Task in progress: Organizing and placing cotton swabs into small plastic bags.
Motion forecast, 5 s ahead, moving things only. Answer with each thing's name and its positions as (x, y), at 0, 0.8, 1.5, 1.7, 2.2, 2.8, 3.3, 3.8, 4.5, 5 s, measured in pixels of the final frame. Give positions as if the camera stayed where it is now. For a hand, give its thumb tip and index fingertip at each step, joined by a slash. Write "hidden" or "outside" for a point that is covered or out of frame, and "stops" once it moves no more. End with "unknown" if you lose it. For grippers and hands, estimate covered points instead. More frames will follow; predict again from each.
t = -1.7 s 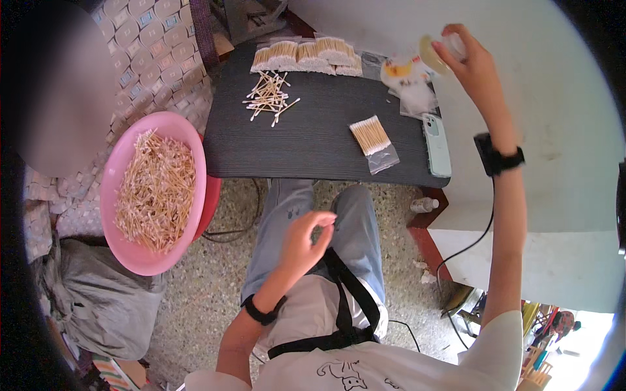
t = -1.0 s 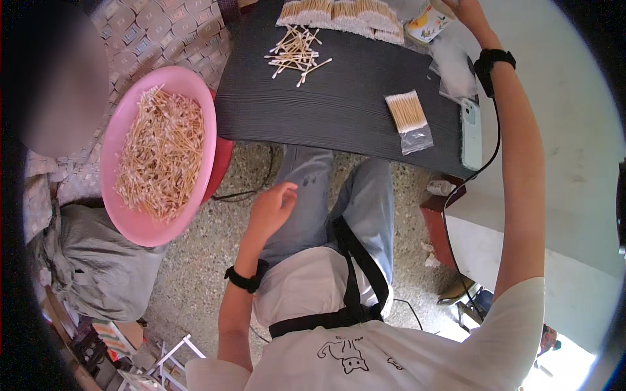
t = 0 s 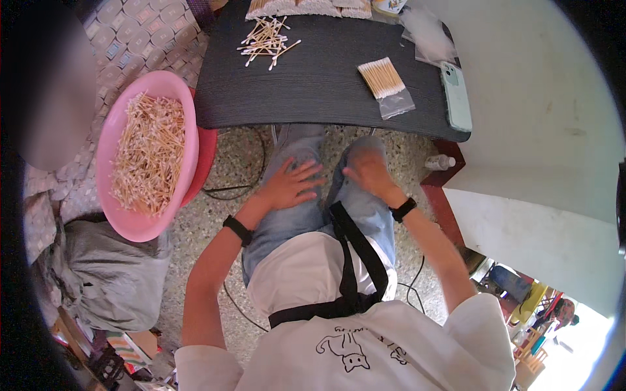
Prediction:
small clear bag of cotton swabs: (385, 86) (385, 86) (376, 80) (388, 73) (393, 72) stops
bunch of loose cotton swabs: (268, 45) (268, 45) (268, 45) (268, 45) (268, 45) (268, 45) (268, 45) (256, 43) (299, 61) (317, 68)
left hand: (307, 186)/(310, 165) (301, 174)/(301, 155) (362, 109)/(366, 102) (319, 87)/(322, 82) (338, 115)/(340, 91) (309, 132)/(353, 101) (307, 101)/(305, 76) (267, 76)/(236, 55) (301, 80)/(276, 50) (312, 76)/(309, 48)
right hand: (349, 175)/(351, 162) (362, 176)/(362, 163) (379, 101)/(377, 82) (385, 89)/(385, 71) (343, 106)/(339, 75) (330, 152)/(319, 98) (337, 110)/(329, 82) (268, 71)/(258, 43) (325, 82)/(304, 64) (330, 82)/(323, 59)

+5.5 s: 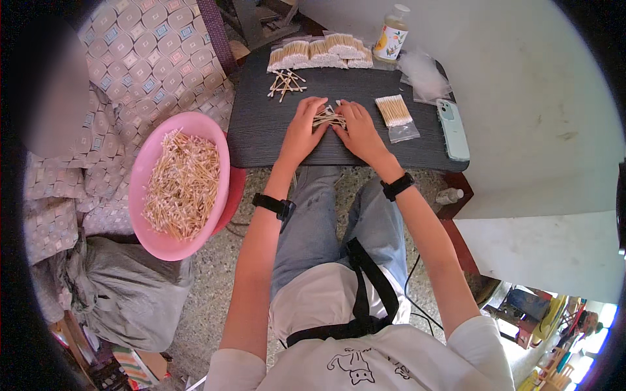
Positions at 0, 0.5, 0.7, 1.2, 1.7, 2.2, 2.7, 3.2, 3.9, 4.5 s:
left hand: (328, 122)/(328, 101) (334, 126)/(332, 101) (333, 122)/(326, 97) (331, 126)/(330, 107) (333, 128)/(328, 108) (332, 150)/(327, 123) (330, 128)/(327, 104) (314, 134)/(312, 111) (311, 120)/(316, 113) (327, 124)/(333, 107)
right hand: (334, 126)/(336, 105) (338, 124)/(331, 105) (335, 124)/(330, 102) (332, 127)/(332, 106) (335, 123)/(335, 102) (337, 143)/(335, 120) (333, 124)/(333, 100) (345, 136)/(337, 123) (358, 138)/(350, 128) (347, 140)/(341, 128)

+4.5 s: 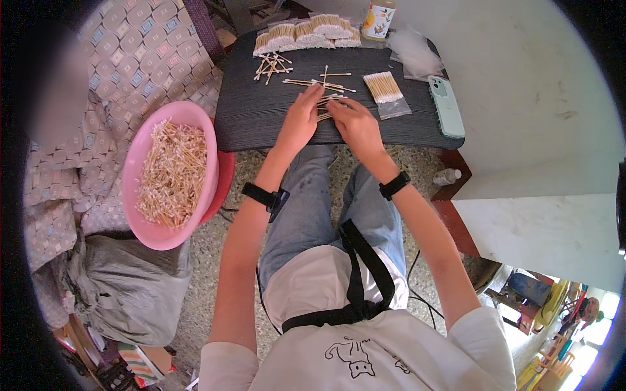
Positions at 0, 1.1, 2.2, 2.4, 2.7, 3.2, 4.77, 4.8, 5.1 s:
left hand: (316, 104)/(322, 87) (323, 131)/(319, 106) (316, 114)/(315, 95) (315, 117)/(316, 98) (321, 115)/(316, 89) (319, 113)/(304, 86) (313, 103)/(306, 88) (313, 103)/(306, 88) (316, 100)/(308, 82)
right hand: (337, 118)/(331, 107) (338, 129)/(336, 111) (323, 113)/(322, 97) (325, 116)/(324, 100) (325, 111)/(325, 94) (331, 108)/(333, 91) (326, 96)/(324, 85) (327, 95)/(324, 84) (327, 94)/(322, 79)

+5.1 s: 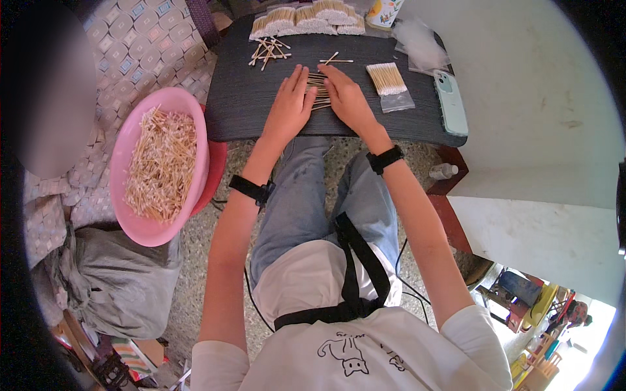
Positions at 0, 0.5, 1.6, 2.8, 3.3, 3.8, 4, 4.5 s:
left hand: (315, 88)/(307, 69) (319, 91)/(317, 73) (313, 85)/(307, 66) (317, 88)/(307, 65) (304, 93)/(284, 78) (308, 112)/(281, 83) (301, 109)/(281, 82) (314, 96)/(290, 71)
right hand: (326, 82)/(322, 66) (331, 77)/(323, 63) (333, 83)/(323, 65) (324, 89)/(332, 68) (335, 100)/(351, 79) (334, 110)/(354, 84) (335, 109)/(350, 82) (333, 106)/(347, 75)

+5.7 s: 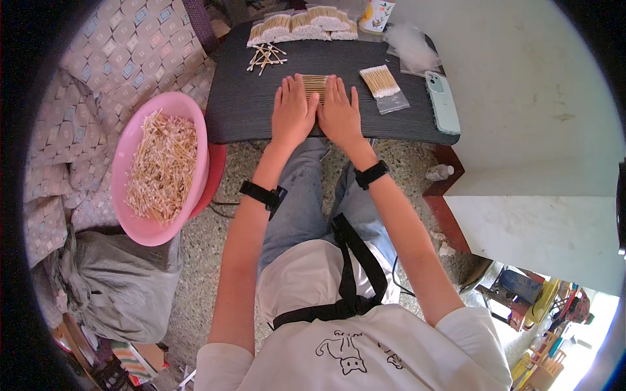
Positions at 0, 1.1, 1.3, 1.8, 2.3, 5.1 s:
left hand: (314, 93)/(294, 74) outside outside outside unknown
right hand: (315, 101)/(332, 77) (481, 340)/(468, 334) (476, 370)/(462, 365) outside unknown

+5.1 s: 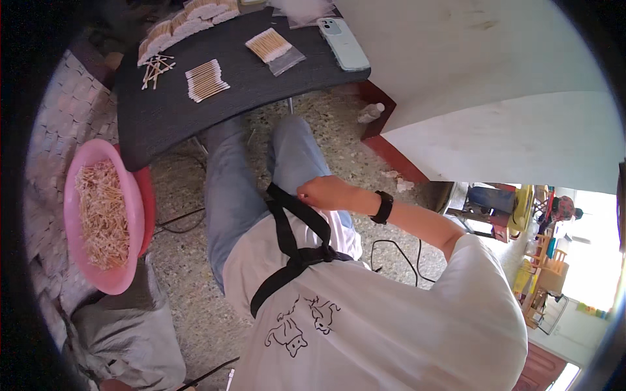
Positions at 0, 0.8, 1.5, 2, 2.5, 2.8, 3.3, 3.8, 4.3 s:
bunch of loose cotton swabs: (205, 80) (205, 80) (205, 80) (199, 84) (205, 90) (204, 93) (207, 97) (207, 98) (217, 110)
left hand: (246, 366)/(241, 364) (137, 188)/(136, 163) (205, 105)/(185, 90) (201, 105)/(186, 85) (202, 106)/(198, 90) (202, 106)/(198, 88) (206, 103)/(203, 98) (205, 102)/(201, 100) (218, 112)/(216, 108)
right hand: (302, 200)/(304, 199) (265, 164)/(261, 159) (230, 92)/(229, 76) (223, 95)/(219, 77) (228, 96)/(220, 83) (224, 95)/(218, 84) (227, 97)/(220, 90) (225, 99)/(222, 95) (234, 112)/(233, 106)

